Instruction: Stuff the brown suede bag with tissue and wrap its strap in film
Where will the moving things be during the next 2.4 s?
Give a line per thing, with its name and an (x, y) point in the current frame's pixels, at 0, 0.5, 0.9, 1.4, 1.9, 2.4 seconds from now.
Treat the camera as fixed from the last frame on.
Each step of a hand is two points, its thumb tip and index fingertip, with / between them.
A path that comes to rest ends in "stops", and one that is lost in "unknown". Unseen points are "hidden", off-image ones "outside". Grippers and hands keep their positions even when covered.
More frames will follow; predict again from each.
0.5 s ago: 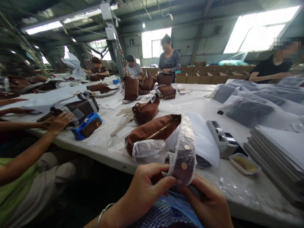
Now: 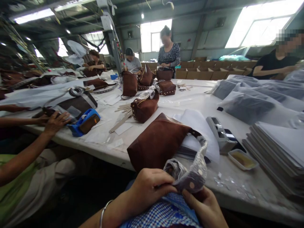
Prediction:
brown suede bag with film-wrapped studded strap: (156, 142) (151, 129) (135, 125) (135, 124) (135, 125) (135, 127)
left hand: (173, 186)/(175, 185) (135, 147)/(140, 135) (135, 151)/(137, 148) (144, 157)/(145, 153) (137, 154)/(140, 151) (146, 149)/(148, 148)
right hand: (183, 188)/(180, 186) (169, 183)/(168, 183) (154, 167)/(156, 174) (150, 167)/(148, 170) (151, 172)/(149, 173) (159, 164)/(153, 160)

